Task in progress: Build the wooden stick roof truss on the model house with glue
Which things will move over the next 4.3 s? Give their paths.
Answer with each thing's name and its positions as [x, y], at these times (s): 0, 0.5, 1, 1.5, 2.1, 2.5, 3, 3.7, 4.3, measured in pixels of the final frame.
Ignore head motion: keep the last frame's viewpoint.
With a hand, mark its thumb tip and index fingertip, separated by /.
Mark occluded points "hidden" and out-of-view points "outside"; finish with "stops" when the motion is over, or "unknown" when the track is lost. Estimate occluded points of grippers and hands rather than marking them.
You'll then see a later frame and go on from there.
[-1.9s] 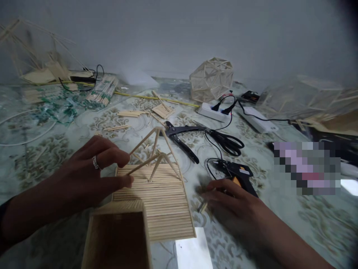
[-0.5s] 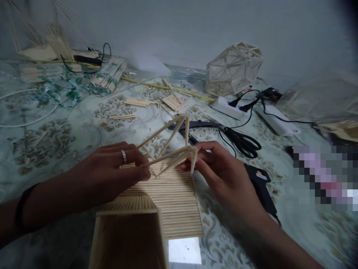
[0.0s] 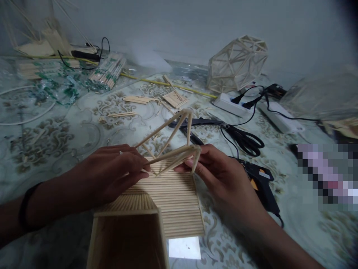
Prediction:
left hand: [139, 169]/[139, 180] [141, 167]/[142, 171] [143, 170]/[142, 169] [147, 170]/[142, 171] [147, 169]/[140, 171] [145, 168]/[140, 171] [143, 167]/[138, 173] [142, 168]/[139, 175] [140, 169]/[138, 170]
right hand: [186, 159]/[184, 162] [187, 162]/[183, 165] [183, 174]/[183, 167] [180, 170]/[182, 172] [181, 172]/[181, 173] [184, 172]/[185, 173] [181, 169]/[182, 173] [182, 168]/[182, 175] [184, 170]/[181, 168]

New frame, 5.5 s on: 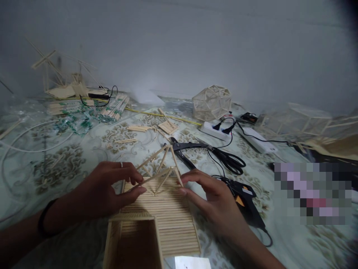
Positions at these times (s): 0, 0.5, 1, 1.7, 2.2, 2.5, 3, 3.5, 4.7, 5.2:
left hand: [141, 185]/[141, 185] [164, 170]/[164, 161] [167, 171]/[172, 174] [167, 171]/[170, 177] [169, 172]/[171, 177] [149, 175]/[153, 171] [135, 183]/[138, 183] [136, 184]/[140, 187] stops
right hand: [179, 187]/[179, 186] [188, 167]/[185, 164] [175, 171]/[172, 173] [173, 171]/[174, 177] [174, 171]/[175, 177] [185, 179]/[185, 177] [179, 188]/[178, 188] [179, 187]/[181, 188] stops

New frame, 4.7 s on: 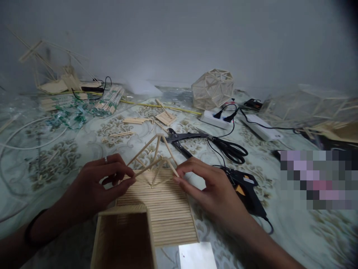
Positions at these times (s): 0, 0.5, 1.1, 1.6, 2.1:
left hand: [131, 176]/[133, 181] [131, 177]/[133, 183] [149, 167]/[155, 162] [158, 163]/[157, 174] [158, 165]/[156, 176]

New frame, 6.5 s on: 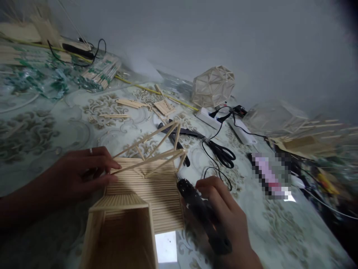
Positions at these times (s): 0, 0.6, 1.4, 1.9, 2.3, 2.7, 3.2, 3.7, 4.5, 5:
black hot glue gun: [202, 213] [202, 213] [203, 212] [202, 212] [205, 218] [188, 216] [173, 209] [173, 207] stops
right hand: [195, 198]/[194, 205] [194, 200]/[195, 209] [195, 198]/[196, 208] [193, 196]/[193, 204] [193, 203]/[193, 209] [179, 207]/[175, 209] [164, 194]/[161, 203] [163, 196]/[162, 207] [162, 197]/[164, 209] [160, 194]/[165, 210]

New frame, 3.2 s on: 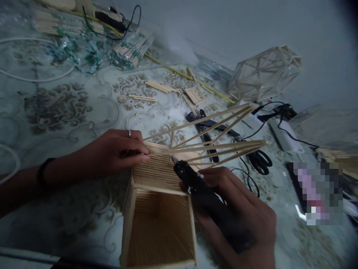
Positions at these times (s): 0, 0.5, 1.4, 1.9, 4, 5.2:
black hot glue gun: [210, 203] [211, 201] [213, 200] [213, 201] [267, 212] [277, 199]
left hand: [146, 154]/[147, 160] [148, 155]/[147, 163] [155, 163]/[165, 158] [155, 163]/[162, 163] [146, 156]/[154, 147] [152, 156]/[151, 151]
right hand: [198, 185]/[197, 193] [197, 187]/[197, 198] [194, 187]/[198, 200] [192, 184]/[200, 202] [235, 203]/[240, 205] [204, 169]/[204, 162]

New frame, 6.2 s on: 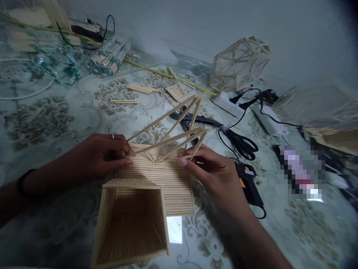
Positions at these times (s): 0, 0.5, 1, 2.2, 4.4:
black hot glue gun: [249, 181] [249, 181] [245, 177] [229, 202] hidden
left hand: [130, 158]/[124, 163] [130, 158]/[123, 164] [129, 157]/[128, 158] [130, 155]/[131, 156] [133, 156]/[135, 157]
right hand: [178, 160]/[179, 158] [227, 159]/[224, 156] [240, 178]/[243, 180] [205, 185]/[212, 192] unknown

